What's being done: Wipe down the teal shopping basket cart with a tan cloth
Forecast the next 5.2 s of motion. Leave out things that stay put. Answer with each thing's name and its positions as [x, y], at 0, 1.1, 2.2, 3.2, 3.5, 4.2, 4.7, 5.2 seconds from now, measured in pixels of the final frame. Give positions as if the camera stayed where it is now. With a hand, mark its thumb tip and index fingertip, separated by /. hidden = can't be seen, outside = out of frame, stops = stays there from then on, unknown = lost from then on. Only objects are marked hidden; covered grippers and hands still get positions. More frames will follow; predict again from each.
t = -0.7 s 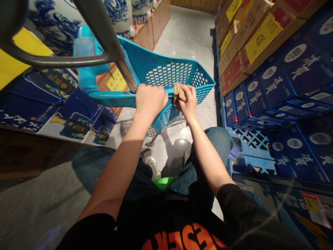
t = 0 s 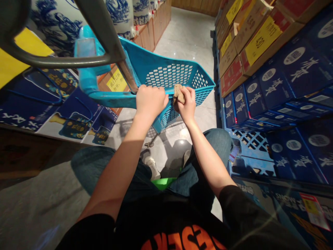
teal shopping basket cart: [154, 83] [152, 82] [153, 81] [154, 81] [152, 80] [154, 84] [157, 82] [161, 81]
tan cloth: [178, 94] [179, 94] [168, 95] [171, 102] [169, 103] [171, 101] stops
left hand: [166, 95]/[162, 95] [165, 95]/[161, 96] [172, 92]/[162, 93] [170, 90]/[162, 95] [168, 91]/[163, 95] [125, 93]/[127, 91] [139, 98]/[144, 94] [147, 99]/[151, 91]
right hand: [179, 101]/[178, 90] [181, 101]/[179, 89] [168, 103]/[165, 95] [166, 105]/[165, 99] [165, 108]/[161, 100] [170, 104]/[168, 99] [170, 101]/[168, 97] [170, 104]/[168, 96]

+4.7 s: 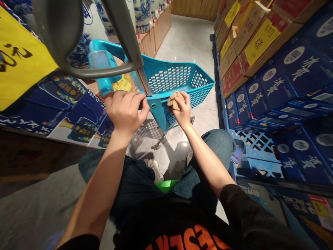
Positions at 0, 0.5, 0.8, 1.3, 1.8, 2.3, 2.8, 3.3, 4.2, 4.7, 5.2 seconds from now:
teal shopping basket cart: [159, 86] [162, 85] [161, 86] [162, 84] [164, 81] [164, 81] [167, 80] [168, 75] [168, 74] [168, 80] [164, 80]
tan cloth: [173, 101] [173, 102] [176, 101] [162, 100] [161, 100] [165, 99] [171, 97] [171, 96] [171, 94] [181, 89] [169, 86]
left hand: [142, 102]/[146, 98] [149, 103]/[153, 95] [149, 103]/[153, 95] [151, 101]/[152, 98] [154, 101]/[155, 99] [154, 102]/[154, 98] [155, 104]/[159, 97] [160, 102]/[163, 97] [153, 105]/[154, 106] [151, 109]/[155, 106] [153, 108]/[156, 106]
right hand: [171, 104]/[170, 100] [172, 107]/[170, 99] [174, 106]/[172, 99] [162, 104]/[160, 97] [161, 107]/[158, 97] [165, 105]/[162, 95] [169, 103]/[166, 93] [171, 100]/[168, 91] [166, 102]/[165, 95] [180, 88]/[179, 85] [162, 87]/[161, 84]

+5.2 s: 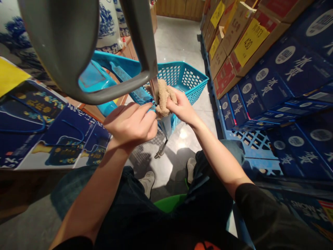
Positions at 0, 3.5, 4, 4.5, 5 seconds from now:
tan cloth: [164, 97] [165, 106] [165, 105] [160, 92] [160, 78]
left hand: [148, 124]/[151, 121] [146, 127]/[147, 127] [149, 124]/[152, 124] [150, 123]/[150, 125] [149, 110]/[149, 113]
right hand: [157, 99]/[155, 95] [162, 102]/[154, 97] [160, 126]/[148, 96] [151, 102]/[147, 84] [145, 85]/[143, 70]

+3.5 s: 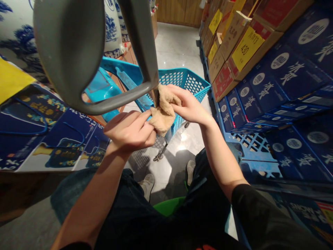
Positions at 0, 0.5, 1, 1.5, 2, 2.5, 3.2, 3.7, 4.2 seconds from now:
teal shopping basket cart: [159, 95] [158, 96] [158, 96] [160, 93] [166, 89] [164, 91] [170, 90] [170, 90] [162, 88]
tan cloth: [164, 109] [165, 109] [160, 97] [160, 83] [172, 72] [170, 65] [175, 63] [171, 69] [170, 66]
left hand: [146, 130]/[148, 130] [149, 127]/[152, 126] [151, 126]/[151, 128] [150, 113]/[149, 116] [163, 94]/[163, 96] [163, 92]/[162, 94] [167, 79]/[164, 80] [163, 85]/[163, 85] [145, 75]/[148, 79]
right hand: [162, 105]/[154, 101] [160, 128]/[148, 100] [151, 106]/[147, 88] [146, 89]/[144, 76] [158, 75]/[160, 67] [158, 70]/[161, 62] [167, 61]/[166, 57] [168, 65]/[167, 63] [151, 94]/[154, 85]

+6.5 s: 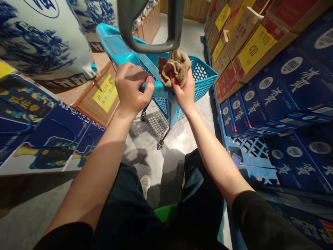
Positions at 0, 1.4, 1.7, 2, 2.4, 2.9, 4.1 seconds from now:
teal shopping basket cart: [161, 84] [163, 76] [163, 76] [165, 75] [170, 75] [174, 76] [175, 75]
tan cloth: hidden [159, 87] [169, 83] [164, 81] [154, 80] [147, 79] [159, 81]
left hand: [153, 78]/[153, 87] [152, 80]/[150, 88] [152, 80]/[152, 87] [150, 80]/[146, 87] [148, 79]/[140, 87] [140, 75]/[138, 83] [147, 77]/[143, 84]

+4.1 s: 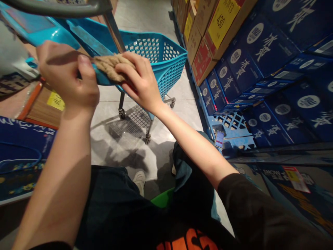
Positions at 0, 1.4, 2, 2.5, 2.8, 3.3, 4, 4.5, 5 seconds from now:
teal shopping basket cart: [127, 57] [116, 62] [117, 64] [119, 63] stops
tan cloth: [113, 67] [115, 70] [129, 63] [123, 65] [134, 59] [128, 64] [127, 60] [132, 61] [128, 65]
left hand: [83, 62]/[91, 74] [88, 65]/[99, 78] [89, 65]/[103, 75] [90, 63]/[102, 75] [93, 64]/[104, 74] [93, 64]/[104, 74] [96, 63]/[101, 77] [97, 64]/[106, 75] [99, 63]/[104, 75]
right hand: [123, 78]/[114, 68] [119, 79]/[107, 69] [124, 77]/[113, 58] [122, 76]/[110, 59] [128, 72]/[117, 57] [128, 77]/[115, 60] [126, 75]/[117, 60] [127, 74]/[117, 59] [128, 75]/[115, 61]

